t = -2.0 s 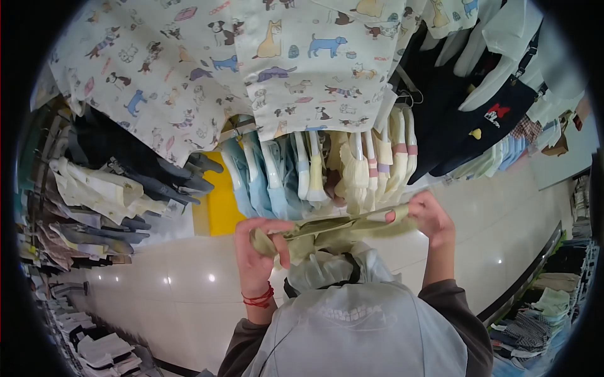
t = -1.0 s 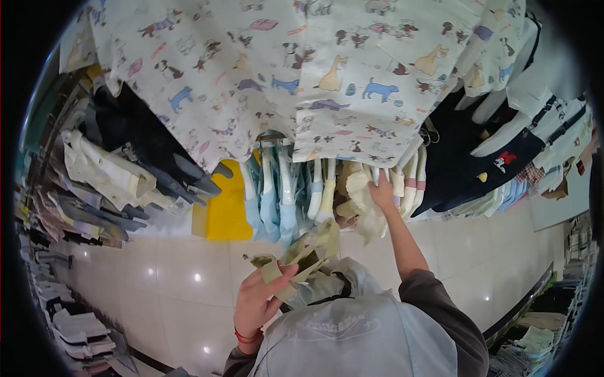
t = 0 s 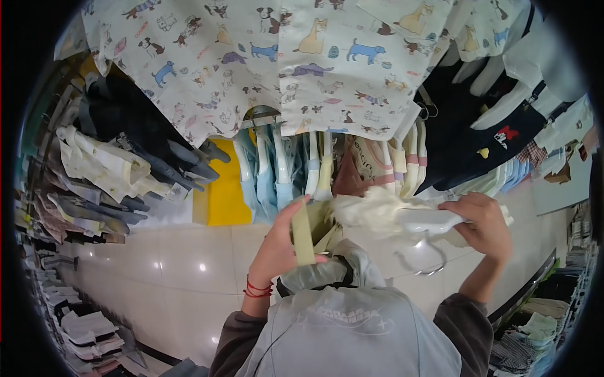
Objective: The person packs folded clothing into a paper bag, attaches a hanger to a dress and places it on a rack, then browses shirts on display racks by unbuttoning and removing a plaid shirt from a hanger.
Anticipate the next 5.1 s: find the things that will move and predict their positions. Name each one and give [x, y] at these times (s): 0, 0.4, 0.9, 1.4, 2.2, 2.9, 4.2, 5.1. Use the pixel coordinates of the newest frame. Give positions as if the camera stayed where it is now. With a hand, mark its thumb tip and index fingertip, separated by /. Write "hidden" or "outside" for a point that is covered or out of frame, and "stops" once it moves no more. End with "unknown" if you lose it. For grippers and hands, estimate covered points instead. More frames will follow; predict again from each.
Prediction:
olive green strap dress: [313, 229] [321, 262] [311, 256] [294, 253] [311, 242] [330, 231] [345, 216] [338, 241]
cream ruffled blouse on white hanger: [396, 215] [364, 239] [356, 237] [373, 197] [387, 186] [354, 173] [352, 250] [337, 234]
left hand: [327, 258]/[305, 202] [342, 266]/[328, 214] [328, 243]/[321, 223] [311, 227]/[298, 219] [342, 221]/[331, 203] [302, 214]/[294, 201] [276, 274]/[276, 255] [303, 256]/[300, 242]
right hand: [453, 226]/[445, 207] [384, 225]/[369, 216] [377, 224]/[373, 197] [350, 247]/[339, 216] [312, 221]/[311, 205] [345, 221]/[356, 210] [444, 201]/[402, 191] [390, 208]/[382, 192]

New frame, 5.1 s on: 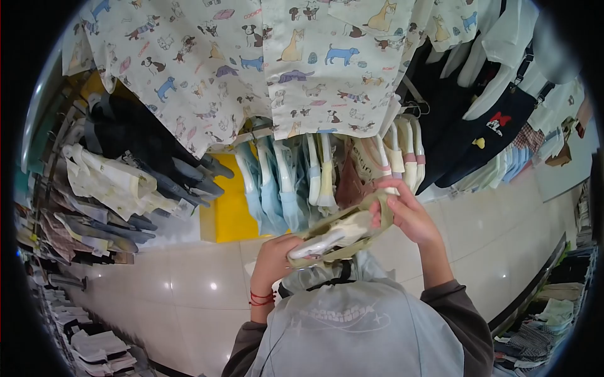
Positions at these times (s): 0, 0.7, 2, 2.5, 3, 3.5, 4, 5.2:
olive green strap dress: [342, 240] [342, 242] [339, 235] [343, 233] [330, 240] [342, 237] [342, 231] [363, 184]
cream ruffled blouse on white hanger: [340, 234] [333, 240] [337, 248] [340, 244] [348, 232] [351, 248] [358, 223] [380, 188]
left hand: [309, 258]/[305, 245] [319, 258]/[313, 239] [330, 258]/[326, 238] [338, 256]/[333, 228] [324, 247]/[314, 217] [318, 260]/[315, 245] [307, 240]/[295, 220] [373, 213]/[367, 198]
right hand: [388, 202]/[380, 188] [369, 238]/[371, 205] [365, 227]/[360, 210] [361, 242]/[351, 226] [378, 226]/[371, 215] [384, 241]/[378, 220] [402, 232]/[406, 223] [373, 163]/[375, 161]

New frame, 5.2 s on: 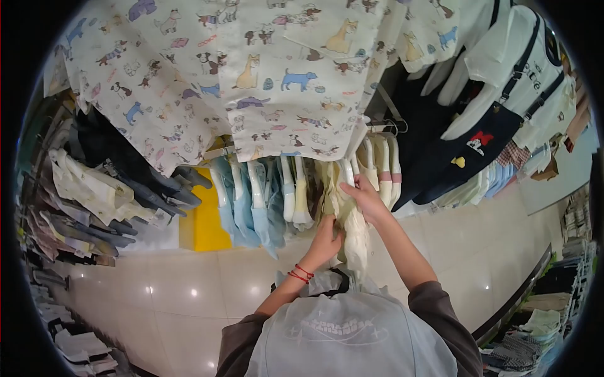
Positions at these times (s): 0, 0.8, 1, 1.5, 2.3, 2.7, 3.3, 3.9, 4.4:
cream ruffled blouse on white hanger: [351, 207] [325, 210] [325, 208] [330, 210] [333, 205] [341, 205] stops
left hand: [342, 233]/[336, 217] [326, 228]/[319, 219] [328, 235]/[323, 225] [333, 244]/[330, 236] [350, 259]/[349, 251] [270, 240]/[260, 229] [241, 219]/[225, 209] [250, 254]/[245, 237] [190, 237]/[187, 229]
right hand: [343, 183]/[346, 181] [319, 193]/[333, 175] [317, 217]/[328, 199] [329, 233]/[330, 228] [341, 234]/[338, 219] [364, 225]/[363, 220] [323, 225]/[328, 215] [229, 231]/[238, 208] [241, 220]/[247, 199]

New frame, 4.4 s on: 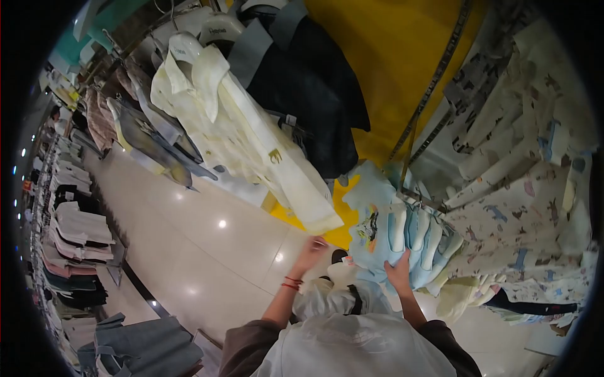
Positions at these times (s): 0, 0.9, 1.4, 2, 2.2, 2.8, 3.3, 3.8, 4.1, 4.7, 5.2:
yellow striped collared shirt: [241, 137] [255, 130] [237, 128] [260, 133] [260, 137] [239, 149] [233, 145] [233, 146] [236, 144] [244, 147] [255, 134]
blue denim shorts: hidden hidden hidden [281, 207] [276, 226] [264, 256] [264, 244] [225, 252] [232, 234] [266, 248] [275, 241]
left hand: [324, 248]/[324, 237] [268, 191]/[268, 193] [228, 176]/[233, 165] [255, 192]/[260, 185] [263, 210]/[269, 207] [252, 245]/[260, 233] [238, 228]/[244, 219] [215, 219]/[226, 216] [209, 207]/[214, 203] [255, 230]/[262, 222] [252, 225]/[256, 228]
right hand: [387, 262]/[404, 247] [294, 227]/[306, 203] [309, 216]/[314, 206] [309, 215]/[326, 203] [287, 213]/[306, 200] [259, 237]/[261, 230] [259, 252]/[262, 248] [274, 210]/[286, 198] [269, 221]/[276, 207] [263, 246]/[265, 240] [292, 245]/[294, 239]

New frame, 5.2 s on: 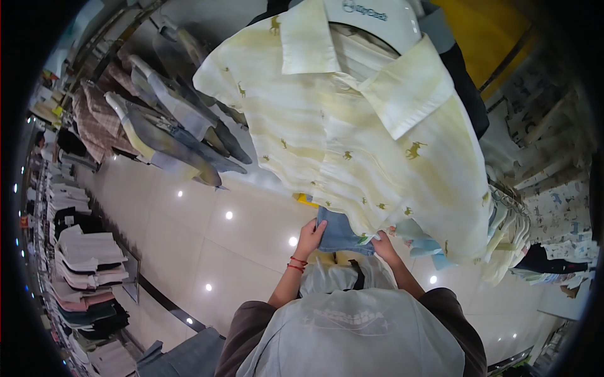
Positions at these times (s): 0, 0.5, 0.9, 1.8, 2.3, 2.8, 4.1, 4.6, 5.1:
blue denim shorts: [340, 233] [350, 209] [350, 209] hidden hidden hidden hidden hidden hidden
tie-dye BROTHERS T-shirt: [160, 143] [160, 143] [160, 143] [163, 134] [153, 137] [167, 142] [133, 154] [133, 157] [130, 161]
left hand: [325, 221]/[325, 223] [310, 228]/[308, 233] [231, 225]/[233, 227] [176, 214]/[175, 211] [168, 167]/[175, 163] [168, 184]/[175, 177] [141, 201]/[141, 191] [137, 183]/[142, 179] [134, 148]/[135, 135]
right hand: [368, 234]/[365, 228] [375, 230]/[374, 226] [307, 223]/[316, 218] [196, 170]/[201, 169] [196, 173]/[204, 170] [226, 188]/[227, 192] [188, 201]/[191, 195] [178, 213]/[183, 207] [172, 222]/[183, 215]

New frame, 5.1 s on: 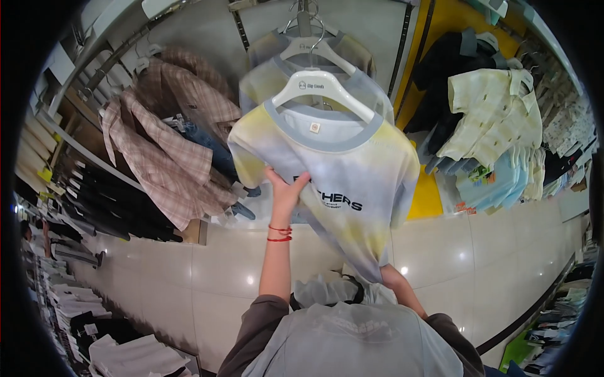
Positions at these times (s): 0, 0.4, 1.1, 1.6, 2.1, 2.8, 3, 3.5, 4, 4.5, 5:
tie-dye BROTHERS T-shirt: [330, 188] [343, 174] [335, 184] [324, 171] [322, 157] [275, 145] stops
pink plaid shirt: [165, 158] [165, 158] [165, 158] [165, 158] [165, 158] [153, 148] [162, 146] [175, 158] [182, 148] [175, 145] [176, 158]
left hand: [306, 175]/[278, 163] [305, 192]/[283, 182] [343, 241]/[347, 224] [336, 250]/[341, 227] [314, 226]/[314, 215] [199, 190]/[193, 177] [213, 189]/[202, 165] [165, 197]/[158, 186] [156, 191]/[146, 181] [157, 194]/[161, 189] [164, 215]/[176, 209]
right hand: [366, 263]/[363, 253] [416, 239]/[414, 234] [361, 212]/[380, 175] [350, 168]/[355, 144] [370, 173]/[371, 169] [308, 208]/[311, 199] [233, 212]/[237, 188] [222, 184]/[225, 185] [234, 186]/[236, 188] [252, 174]/[252, 179] [225, 193]/[235, 187]

